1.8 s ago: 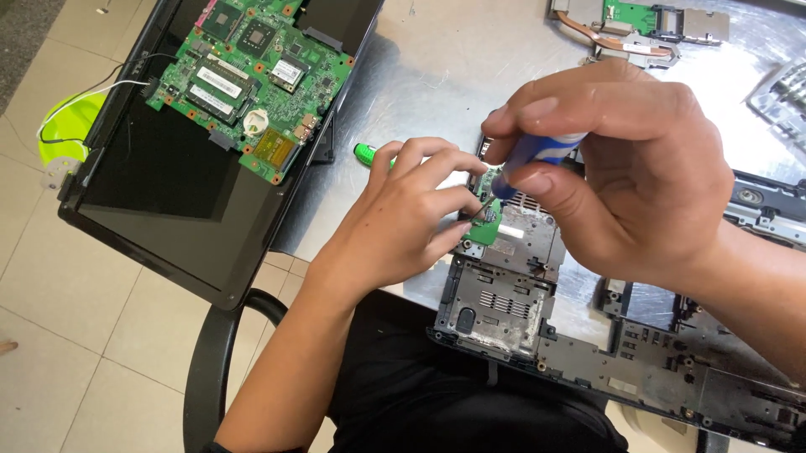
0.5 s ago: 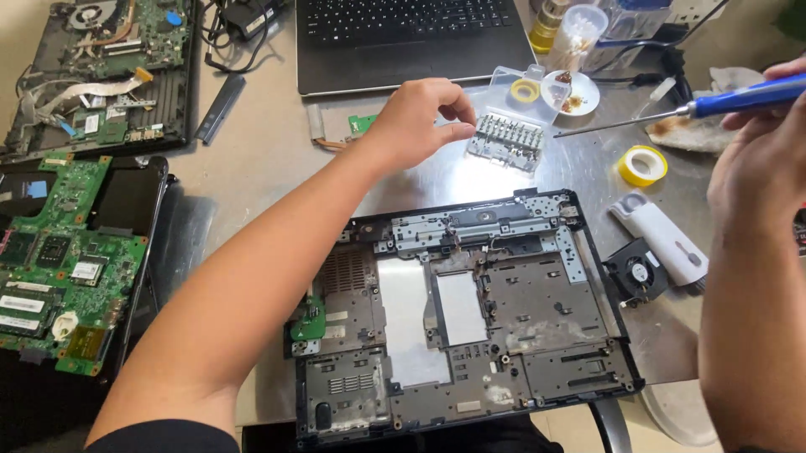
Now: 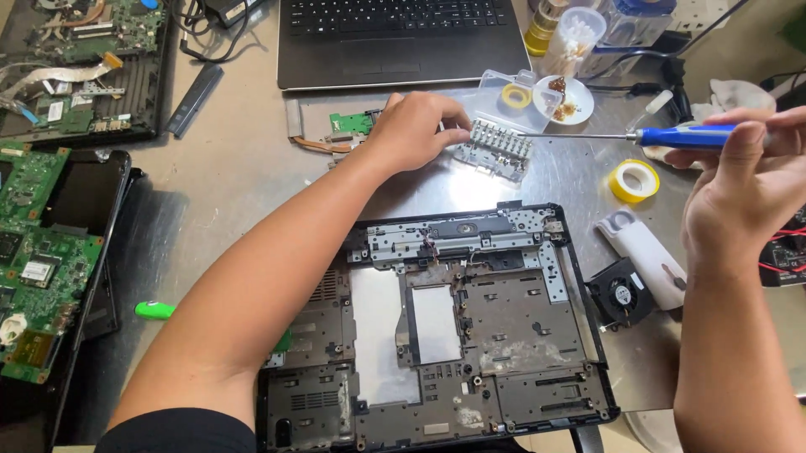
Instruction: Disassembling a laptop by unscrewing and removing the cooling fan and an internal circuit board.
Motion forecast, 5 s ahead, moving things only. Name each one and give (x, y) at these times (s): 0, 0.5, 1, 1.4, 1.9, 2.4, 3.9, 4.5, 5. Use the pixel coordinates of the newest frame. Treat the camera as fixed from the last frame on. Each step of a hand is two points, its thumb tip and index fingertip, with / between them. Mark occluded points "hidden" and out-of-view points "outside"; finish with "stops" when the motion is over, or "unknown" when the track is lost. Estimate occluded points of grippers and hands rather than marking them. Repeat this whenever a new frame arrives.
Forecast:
blue-handled screwdriver: (657, 136) (611, 171) (561, 208) (508, 293) (466, 293) (456, 301) hidden (404, 313) (404, 313)
narrow green circuit board with USB ports: (282, 340) (282, 340) (282, 340) (282, 340) (282, 340) (282, 340) (266, 313) (272, 313) (273, 309)
left hand: (467, 136)/(469, 135) (274, 205)/(284, 190) (260, 290)/(266, 276) (280, 275)/(277, 268) (256, 254)/(274, 261) (262, 250)/(269, 262) (261, 249)/(270, 257) (276, 261)/(275, 258) (280, 275)/(270, 266)

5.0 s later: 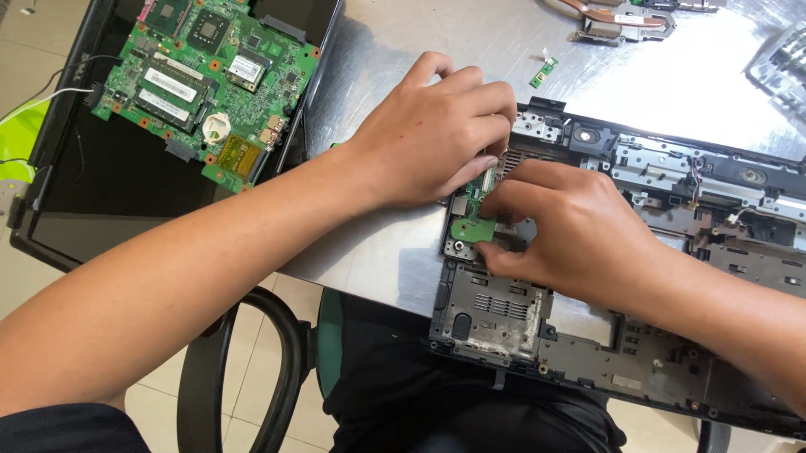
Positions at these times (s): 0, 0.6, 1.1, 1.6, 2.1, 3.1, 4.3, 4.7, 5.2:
narrow green circuit board with USB ports: (476, 196) (474, 182) (474, 180) (475, 180) (476, 180) (477, 189) (547, 185) (598, 202) (592, 226)
left hand: (493, 160)/(489, 145) (455, 165)/(478, 105) (462, 175)/(475, 119) (463, 153)/(475, 122) (471, 153)/(477, 125) (471, 152)/(472, 135) (533, 130)/(540, 82) (565, 167)/(576, 114) (567, 221)/(560, 144)
right hand: (490, 240)/(490, 218) (475, 241)/(483, 219) (477, 245)/(492, 221) (476, 236)/(488, 215) (477, 235)/(493, 218) (485, 254)/(503, 223) (580, 268)/(604, 245) (633, 300)/(623, 275) (592, 292)/(622, 274)

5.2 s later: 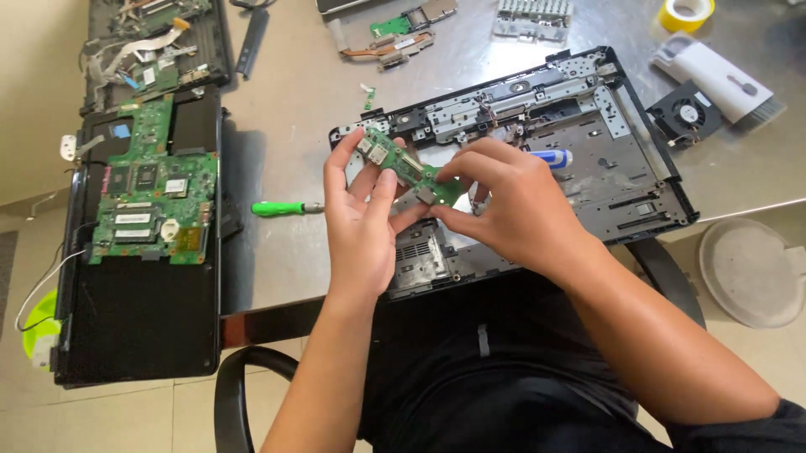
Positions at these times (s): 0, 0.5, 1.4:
narrow green circuit board with USB ports: (408, 170) (435, 220) (348, 204)
left hand: (389, 174)/(364, 136) (451, 227)/(415, 218) (324, 229)/(311, 218)
right hand: (438, 209)/(440, 187) (509, 225)/(512, 175) (556, 195)/(568, 156)

